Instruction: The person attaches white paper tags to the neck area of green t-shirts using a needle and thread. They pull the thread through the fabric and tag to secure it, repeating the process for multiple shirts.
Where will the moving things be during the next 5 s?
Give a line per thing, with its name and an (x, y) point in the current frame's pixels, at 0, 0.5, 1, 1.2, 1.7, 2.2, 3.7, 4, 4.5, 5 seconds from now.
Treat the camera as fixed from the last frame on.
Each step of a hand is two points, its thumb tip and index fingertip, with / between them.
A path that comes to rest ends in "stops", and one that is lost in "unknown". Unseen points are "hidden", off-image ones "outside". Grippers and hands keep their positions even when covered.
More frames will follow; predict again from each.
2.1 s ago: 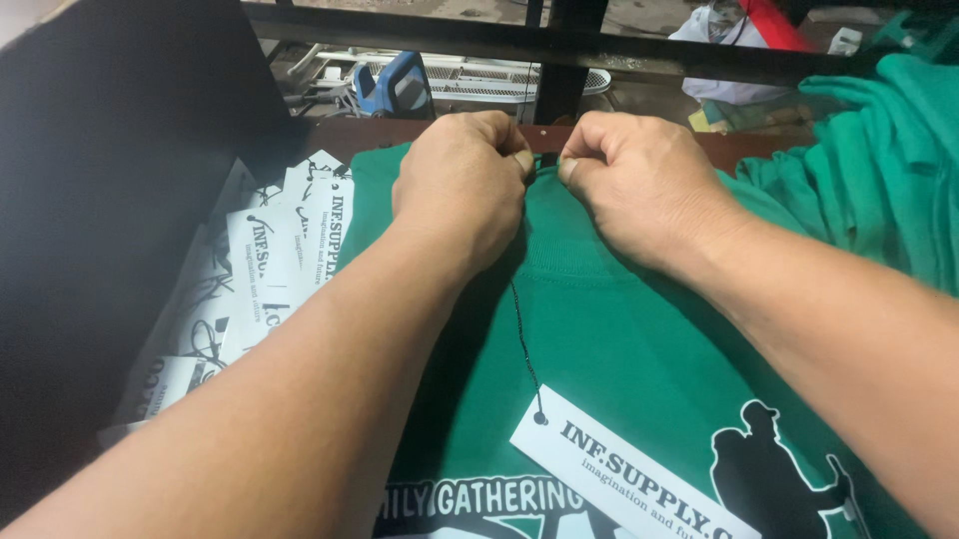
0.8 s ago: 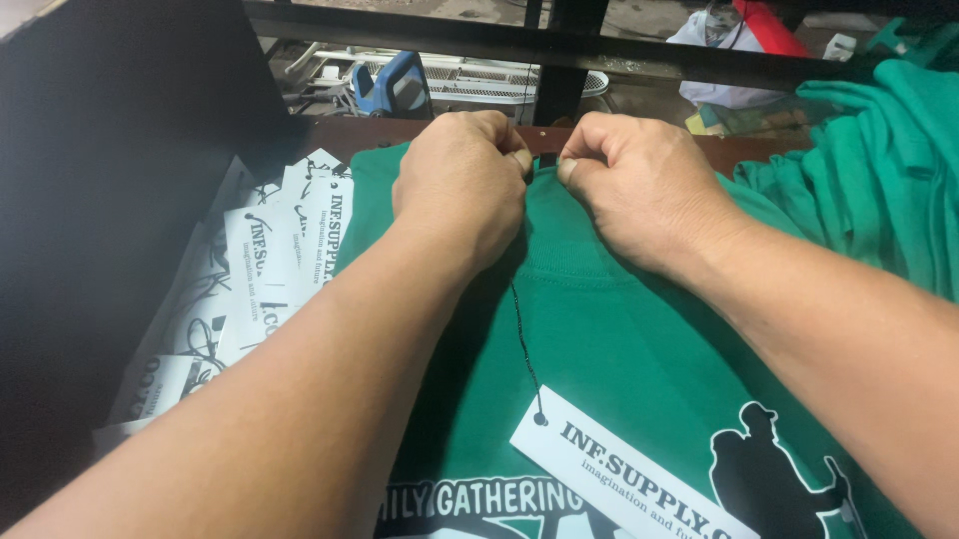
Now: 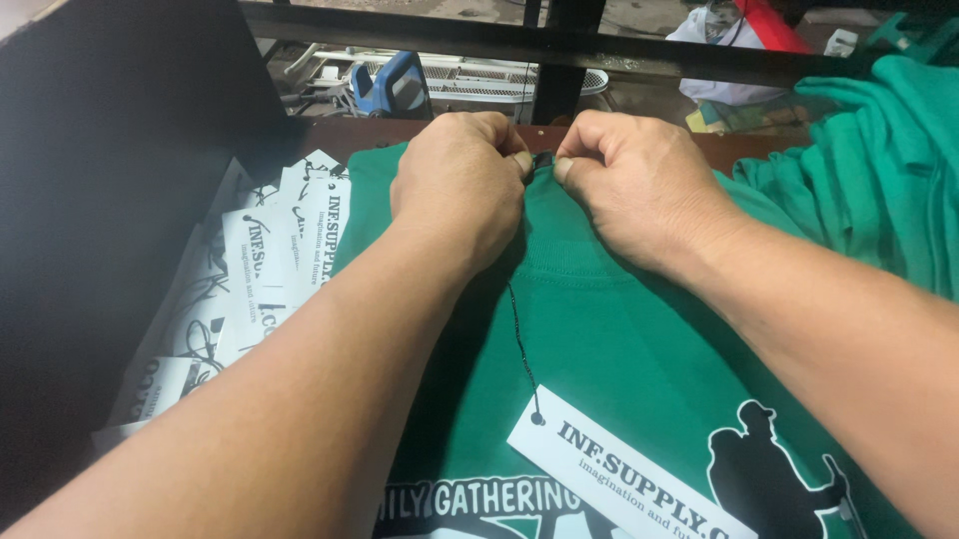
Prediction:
white paper tag with black string: (628, 479) (626, 479) (616, 477) (621, 476) (613, 475) stops
left hand: (515, 159)/(524, 171) (519, 155)/(528, 165) (544, 157)/(536, 155) (506, 110)/(511, 129) (517, 154)/(512, 152) (521, 155)/(532, 150) (503, 150)/(503, 166) (528, 142)/(527, 152) (529, 158)/(521, 165) (540, 165)/(534, 174)

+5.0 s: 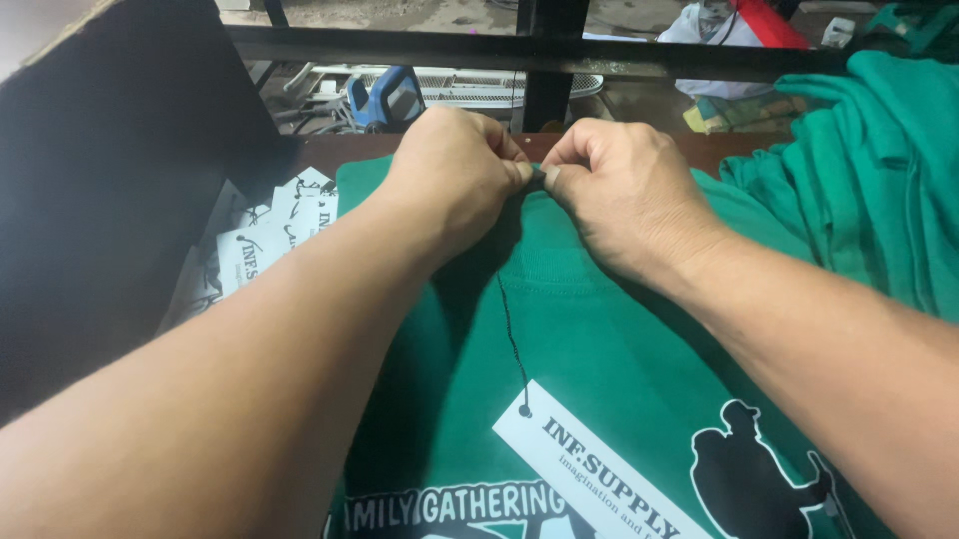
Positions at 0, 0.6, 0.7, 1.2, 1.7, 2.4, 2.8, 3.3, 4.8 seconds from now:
left hand: (524, 172)/(519, 181) (518, 160)/(516, 172) (518, 158)/(516, 173) (515, 164)/(508, 178) (521, 153)/(496, 185) (502, 151)/(501, 165) (512, 142)/(510, 167) (518, 169)/(504, 178) (512, 175)/(518, 183)

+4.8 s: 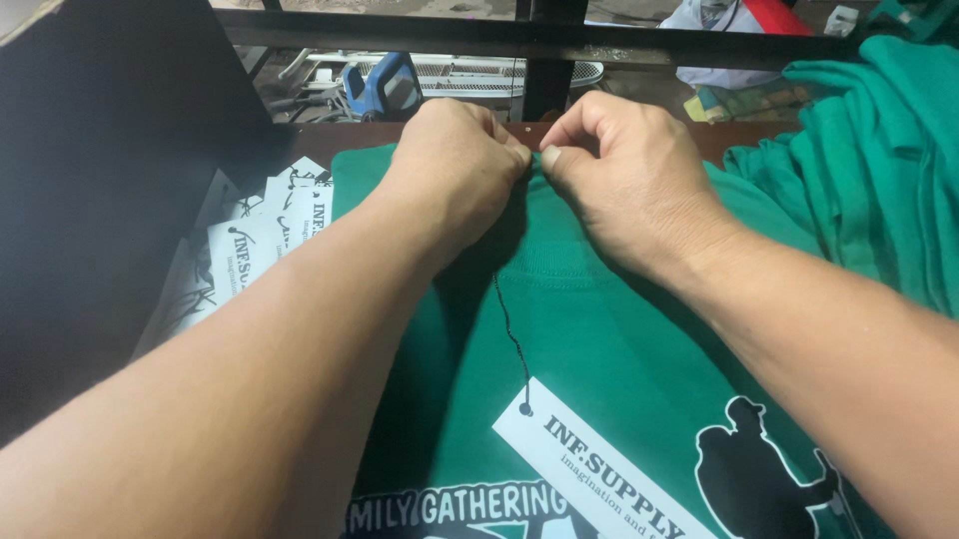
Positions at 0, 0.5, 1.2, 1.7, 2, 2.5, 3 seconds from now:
white paper tag with black string: (605, 473) (605, 474) (604, 473) (606, 472) (608, 471) (550, 417) (547, 250)
green printed t-shirt: (602, 371) (603, 372) (602, 371) (602, 371) (602, 370) (597, 366) (600, 393)
left hand: (513, 165)/(519, 173) (526, 136)/(509, 164) (515, 153)/(508, 167) (523, 154)/(522, 167) (526, 145)/(520, 163) (500, 134)/(471, 134) (492, 243)/(458, 228)
right hand: (555, 155)/(547, 157) (554, 169)/(548, 168) (552, 161)/(548, 168) (550, 145)/(537, 135) (562, 139)/(558, 156) (644, 99)/(632, 114) (923, 83)/(909, 103)

